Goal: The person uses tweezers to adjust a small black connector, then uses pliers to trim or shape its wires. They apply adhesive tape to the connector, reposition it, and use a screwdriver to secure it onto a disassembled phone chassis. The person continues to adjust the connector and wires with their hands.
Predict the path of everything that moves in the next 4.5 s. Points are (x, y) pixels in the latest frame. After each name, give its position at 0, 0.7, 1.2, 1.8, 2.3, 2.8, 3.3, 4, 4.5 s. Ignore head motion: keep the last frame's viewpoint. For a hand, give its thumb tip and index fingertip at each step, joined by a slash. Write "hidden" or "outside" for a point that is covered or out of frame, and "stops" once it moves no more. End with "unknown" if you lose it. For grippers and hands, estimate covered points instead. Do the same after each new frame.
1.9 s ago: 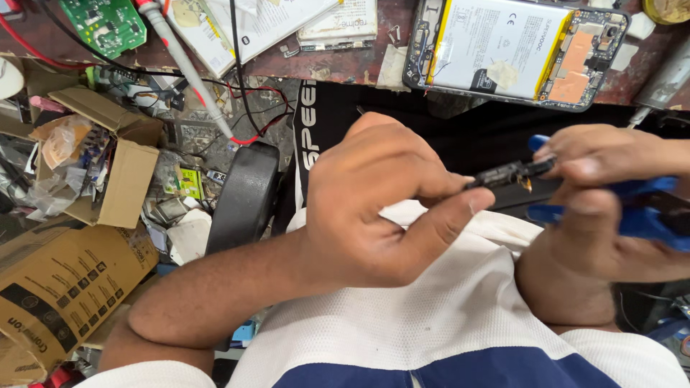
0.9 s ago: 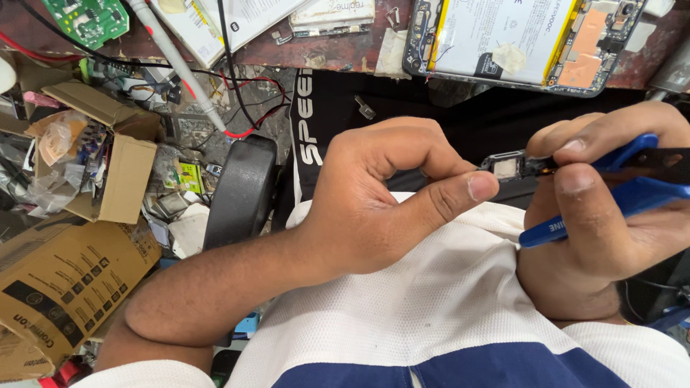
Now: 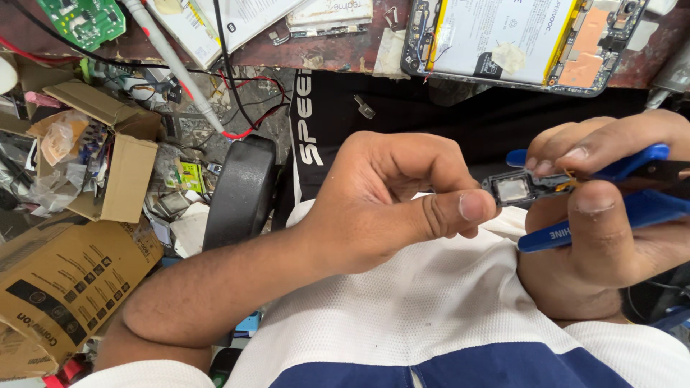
black speaker module with thin wires: (521, 188) (520, 173) (498, 169) (504, 198) (492, 216) (458, 195) (446, 195) hidden hidden
blue-handled cutting pliers: (638, 191) (614, 191) (594, 186) (589, 228) (682, 279) outside hidden hidden hidden
strip of masking tape: (661, 5) (661, 5) (661, 5) (661, 5) (661, 5) (661, 5) (661, 5) (650, 4) (658, 45)
left hand: (475, 205)/(461, 230) (483, 185)/(466, 180) (492, 182)/(475, 150) (485, 200)/(486, 173) (478, 209)/(470, 198) (441, 180)/(438, 177) (438, 177)/(428, 180) (443, 155)/(419, 169) (463, 158)/(408, 181)
right hand: (586, 177)/(576, 168) (541, 182)/outside (524, 179)/(689, 114) (492, 213)/outside (527, 252)/outside outside outside (620, 43)/(631, 22) (645, 55)/(661, 28)

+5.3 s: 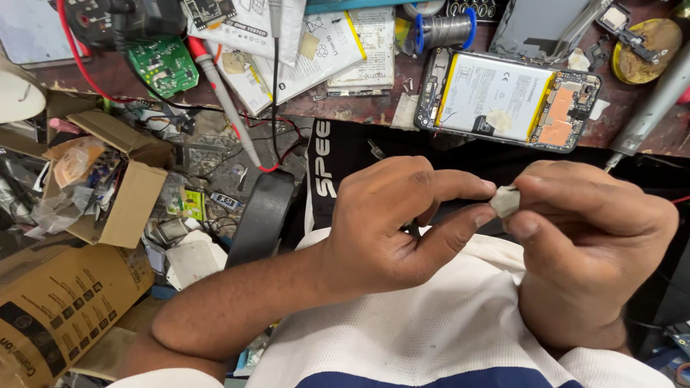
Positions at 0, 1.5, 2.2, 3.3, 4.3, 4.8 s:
black speaker module with thin wires: (410, 227) hidden hidden hidden (404, 206) (403, 211)
strip of masking tape: (505, 200) (496, 193) (502, 191) (490, 193) (478, 185) (489, 202)
small black rectangular component: (507, 200) (502, 186) (509, 186) (504, 180) (502, 170) (518, 190)
left hand: (488, 216)/(479, 187) (479, 211)/(457, 179) (485, 194)/(483, 183) (464, 197)/(460, 196) (440, 187)/(439, 185) (451, 193)/(446, 199)
right hand: (513, 212)/(533, 182) (524, 195)/(520, 185) (515, 183)/(526, 179) (529, 187)/(512, 159) (515, 171)/(508, 163) (521, 197)/(533, 187)

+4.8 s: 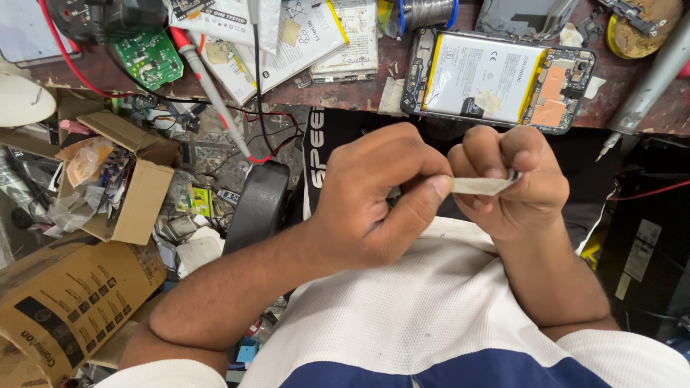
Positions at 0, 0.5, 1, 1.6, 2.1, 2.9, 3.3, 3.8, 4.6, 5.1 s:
black speaker module with thin wires: (392, 198) (396, 199) hidden hidden hidden (376, 136) (433, 131) (455, 127) (468, 141) (473, 145)
strip of masking tape: (479, 186) (473, 183) (459, 172) (451, 147) (325, 47) (371, 66) stops
small black rectangular component: (513, 176) (506, 170) (489, 168) (487, 137) (540, 107) (525, 122) (533, 122) (517, 138) (490, 160) (469, 157)
left hand: (440, 179)/(436, 185) (436, 185)/(434, 185) (414, 165)/(416, 163) (408, 145)/(407, 150) (324, 55)/(325, 26) (376, 118)/(397, 55) (434, 149)/(447, 96) (427, 130)/(463, 113) (428, 130)/(466, 134) (435, 138)/(451, 180)
right hand: (517, 183)/(528, 172) (527, 176)/(518, 162) (500, 175)/(497, 157) (482, 148)/(486, 127) (552, 115)/(555, 91) (540, 126)/(533, 107) (539, 144)/(547, 99) (518, 152)/(529, 129) (500, 170)/(511, 150) (460, 166)/(489, 151)

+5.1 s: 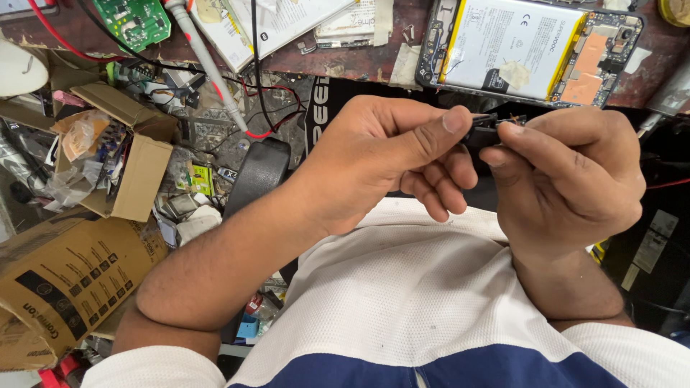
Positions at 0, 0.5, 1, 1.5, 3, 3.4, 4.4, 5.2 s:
black speaker module with thin wires: (492, 124) (489, 133) (490, 141) (492, 146) (507, 189) (506, 193) (499, 208) (505, 200)
small black rectangular component: (485, 137) (484, 143) (486, 151) (487, 154) (499, 195) (498, 199) (485, 211) (499, 205)
left hand: (451, 114)/(465, 162) (469, 167)/(490, 133) (467, 163)/(484, 159) (467, 167)/(485, 152) (495, 210)/(500, 173) (496, 215)/(492, 180) (455, 214)/(480, 206) (479, 225)/(501, 186)
right hand: (474, 147)/(508, 131) (484, 146)/(510, 130) (488, 169)/(531, 152) (509, 165)/(522, 126) (517, 191)/(541, 155) (512, 189)/(539, 152) (498, 222)/(546, 156) (508, 200)/(531, 165)

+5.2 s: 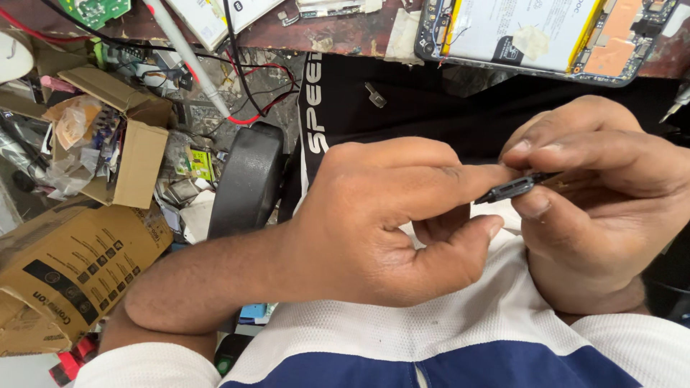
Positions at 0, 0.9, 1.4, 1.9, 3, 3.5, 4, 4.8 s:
black speaker module with thin wires: (515, 186) (498, 178) (522, 213) (527, 211) (523, 209) (502, 184) (488, 174) (486, 147)
small black rectangular component: (509, 192) (489, 182) hidden hidden (507, 212) (493, 189) hidden hidden
left hand: (486, 216)/(513, 172) (477, 202)/(485, 177) (487, 221)/(511, 180) (486, 207)/(524, 177) (492, 233)/(506, 198) (478, 201)/(462, 197) (481, 190)/(453, 189) (479, 168)/(484, 140)
right hand: (519, 186)/(546, 146) (506, 179)/(522, 150) (525, 209)/(549, 186) (511, 201)/(548, 165) (509, 216)/(541, 173) (492, 208)/(512, 150) (501, 170)/(538, 144) (509, 132)/(527, 135)

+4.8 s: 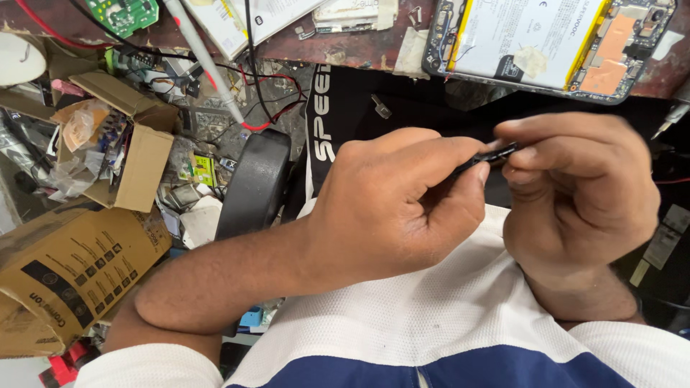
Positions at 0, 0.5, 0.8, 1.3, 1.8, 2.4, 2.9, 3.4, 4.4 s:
black speaker module with thin wires: (487, 158) (472, 130) (462, 110) (479, 123) (501, 153) (508, 171) (517, 186) (528, 193) (522, 186)
left hand: (480, 178)/(485, 152) (467, 129)/(449, 138) (461, 129)/(485, 118) (459, 145)/(486, 133) (463, 164)/(501, 153) (473, 195)/(502, 164) (488, 222)/(525, 158) (496, 210)/(525, 162) (480, 187)/(496, 164)
right hand: (509, 145)/(526, 149) (586, 130)/(590, 132) (637, 176)/(658, 172) (503, 173)/(527, 156) (519, 163)/(547, 116) (514, 163)/(534, 138) (545, 168)/(549, 152) (560, 168)/(562, 151) (539, 173)/(544, 153)

